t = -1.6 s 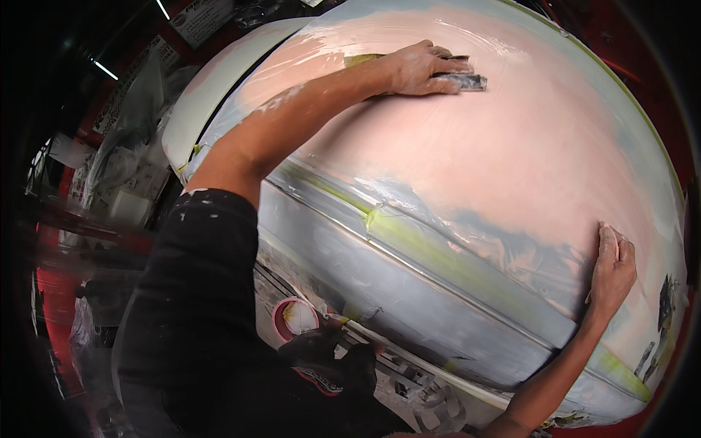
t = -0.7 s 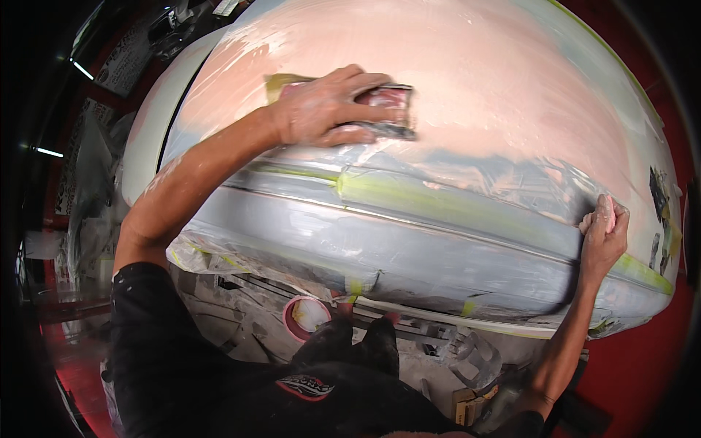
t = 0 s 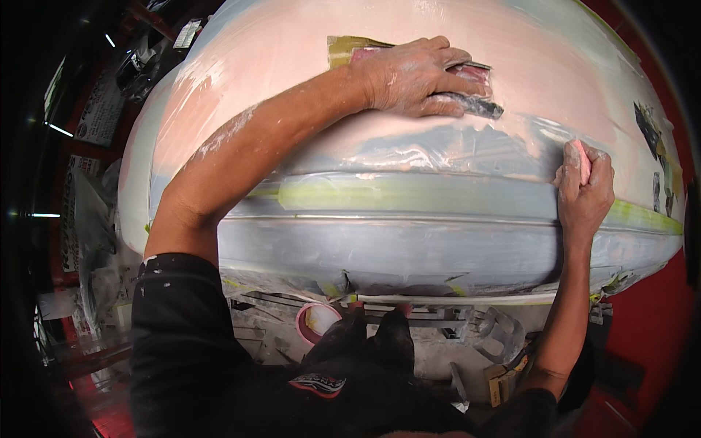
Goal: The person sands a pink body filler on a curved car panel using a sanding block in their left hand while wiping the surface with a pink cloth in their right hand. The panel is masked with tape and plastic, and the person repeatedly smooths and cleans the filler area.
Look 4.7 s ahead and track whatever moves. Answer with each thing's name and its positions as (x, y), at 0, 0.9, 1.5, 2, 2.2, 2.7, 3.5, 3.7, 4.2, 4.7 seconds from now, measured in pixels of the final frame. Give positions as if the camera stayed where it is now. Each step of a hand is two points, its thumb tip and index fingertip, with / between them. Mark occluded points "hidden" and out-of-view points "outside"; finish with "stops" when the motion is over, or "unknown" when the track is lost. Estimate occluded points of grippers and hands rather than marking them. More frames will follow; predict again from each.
sanding block with sandpaper: (429, 77) (340, 112) (406, 85) (403, 75) (388, 89) (397, 76) (386, 49) (385, 87) (326, 35) (144, 275)
pink cloth: (580, 163) (584, 166) (586, 164) (584, 165) (583, 165) (578, 161) (572, 148) (585, 156) (586, 131) (449, 69)
left hand: (458, 116)/(478, 92) (362, 146)/(388, 122) (447, 124)/(470, 102) (439, 109)/(460, 82) (420, 118)/(440, 90) (438, 102)/(450, 73) (442, 63)/(441, 42) (442, 113)/(455, 87) (400, 42)/(403, 16) (141, 270)/(131, 257)
right hand: (568, 152)/(578, 153) (572, 151)/(584, 152) (575, 145)/(585, 148) (571, 147)/(580, 148) (571, 149)/(580, 151) (568, 150)/(578, 150) (561, 137)/(570, 135) (577, 142)/(586, 142) (589, 117)/(584, 110) (429, 62)/(446, 54)

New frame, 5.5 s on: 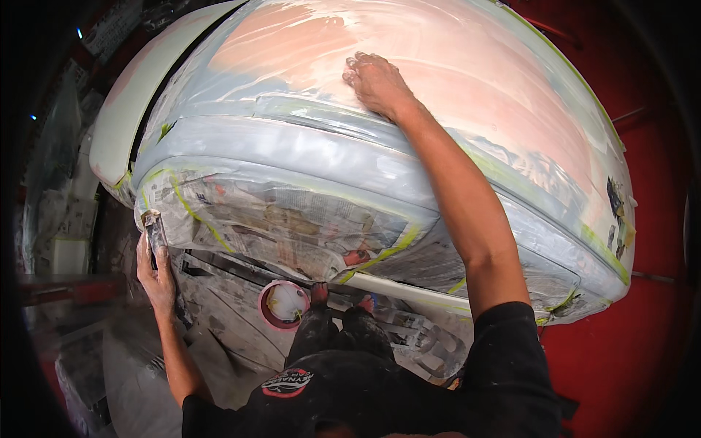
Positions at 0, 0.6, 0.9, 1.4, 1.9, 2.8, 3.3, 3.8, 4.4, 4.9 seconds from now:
sanding block with sandpaper: (157, 243) (213, 301) (228, 301) (256, 300) (269, 354) (278, 373) (251, 337) (241, 313) (259, 316) (263, 292)
pink cloth: (361, 74) (334, 100) (458, 202) (521, 169) (521, 166) (530, 161) (532, 171) (533, 174) (529, 172) (526, 173)
left hand: (159, 247)/(150, 230) (219, 300)/(206, 283) (250, 360)/(242, 357) (266, 297)/(253, 280) (280, 352)/(266, 344) (286, 364)/(272, 358) (256, 331)/(244, 322) (247, 309)/(236, 297) (266, 314)/(252, 298) (275, 292)/(256, 266)
right hand: (348, 73)/(351, 69) (329, 95)/(326, 78) (452, 205)/(455, 183) (516, 165)/(523, 156) (519, 163)/(525, 153) (525, 155)/(526, 147) (529, 168)/(532, 158) (529, 174)/(534, 164) (522, 169)/(527, 159) (522, 168)/(526, 161)

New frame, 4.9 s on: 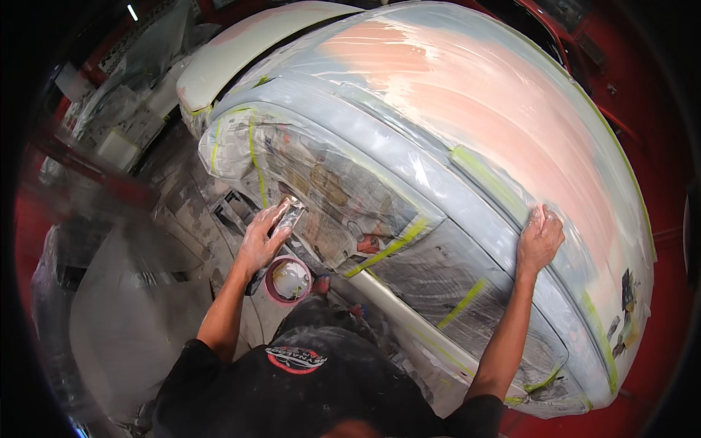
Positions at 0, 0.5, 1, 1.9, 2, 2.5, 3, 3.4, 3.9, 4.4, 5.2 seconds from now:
sanding block with sandpaper: (279, 228) (358, 112) (438, 108) (466, 107) (483, 92) (457, 110) (459, 103) (467, 56) (468, 74) (457, 107) (485, 87)
pink cloth: (540, 219) (537, 177) (559, 168) (557, 170) (558, 168) (558, 172) (561, 175) (558, 162) stops
left hand: (288, 231)/(285, 206) (363, 132)/(381, 101) (447, 133)/(467, 121) (468, 129)/(484, 115) (491, 107)/(501, 93) (459, 128)/(476, 114) (458, 117)/(473, 100) (484, 64)/(483, 50) (485, 91)/(494, 75) (466, 130)/(484, 116) (500, 104)/(510, 89)
right hand: (536, 212)/(543, 209) (534, 169)/(538, 164) (558, 160)/(563, 161) (554, 161)/(557, 164) (552, 161)/(555, 164) (553, 163)/(556, 167) (555, 166)/(558, 170) (555, 158)/(560, 159) stops

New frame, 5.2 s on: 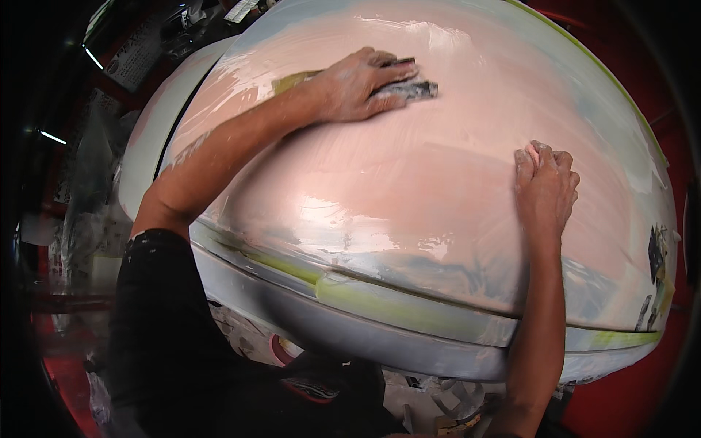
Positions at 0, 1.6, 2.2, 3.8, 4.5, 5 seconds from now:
sanding block with sandpaper: (367, 85) (322, 55) (370, 59) (399, 197) (421, 154) (443, 123)
pink cloth: (533, 157) (531, 154) (535, 154) (563, 176) (542, 155) (551, 152)
left hand: (402, 100)/(410, 63) (352, 57)/(344, 35) (399, 74)/(398, 48) (430, 228)/(459, 204) (463, 180)/(480, 148) (484, 153)/(494, 120)
right hand: (524, 155)/(536, 147) (522, 155)/(534, 142) (524, 152)/(535, 141) (566, 143)/(571, 138) (554, 129)/(557, 121) (563, 121)/(564, 114)

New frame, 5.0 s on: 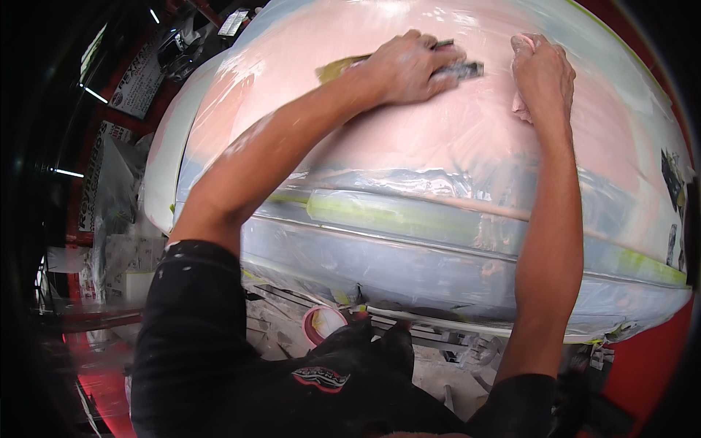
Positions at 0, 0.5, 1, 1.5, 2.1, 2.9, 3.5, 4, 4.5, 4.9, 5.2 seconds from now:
sanding block with sandpaper: (411, 66) (418, 62) (423, 58) (416, 43) (406, 22) (415, 72) (405, 88) (404, 17) (392, 4) (383, 78) (380, 3)
pink cloth: (522, 72) (540, 76) (528, 75) (525, 75) (513, 71) (527, 83) (528, 81) (514, 69) (477, 69) (493, 61) (471, 67)
left hand: (454, 82)/(458, 54) (462, 75)/(463, 49) (468, 72)/(466, 44) (459, 54)/(453, 30) (445, 26)/(436, 8) (453, 86)/(455, 56) (445, 109)/(451, 74) (438, 23)/(426, 7) (427, 3)/outside (415, 86)/(420, 54) outside
right hand: (520, 38)/(526, 36) (539, 43)/(543, 41) (526, 40)/(534, 39) (522, 44)/(529, 43) (507, 41)/(513, 37) (524, 56)/(529, 52) (526, 53)/(530, 50) (506, 53)/(511, 46) (469, 68)/(478, 60) (487, 59)/(493, 51) (464, 66)/(472, 56)

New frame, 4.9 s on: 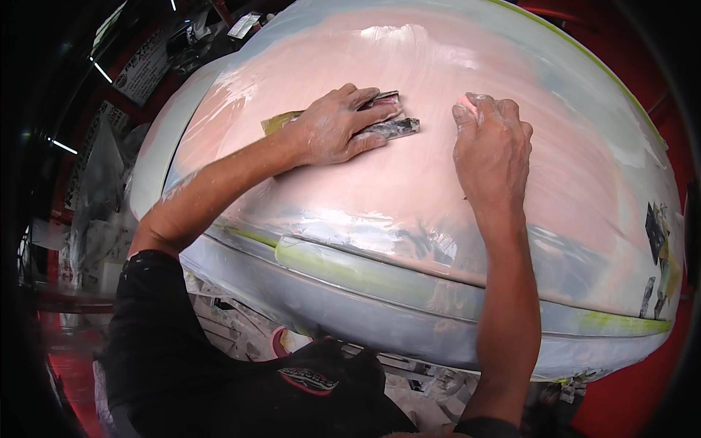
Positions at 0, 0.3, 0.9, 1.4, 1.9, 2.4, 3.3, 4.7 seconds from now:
sanding block with sandpaper: (353, 123) (365, 33) (361, 42) (334, 115) (239, 111) (241, 114) (226, 106) (235, 113)
pink cloth: (469, 114) (443, 121) (431, 128) (485, 122) (487, 108) (376, 52) (500, 161) (602, 216)
left hand: (385, 134)/(395, 98) (400, 32)/(391, 18) (395, 40)/(389, 31) (373, 128)/(381, 94) (273, 95)/(257, 65) (276, 95)/(259, 63) (250, 86)/(227, 61) (259, 86)/(242, 58)
right hand: (462, 112)/(470, 102) (435, 121)/(446, 108) (426, 135)/(436, 120) (477, 109)/(487, 100) (477, 114)/(494, 91) (364, 53)/(366, 41) (498, 161)/(496, 141) (603, 199)/(609, 204)

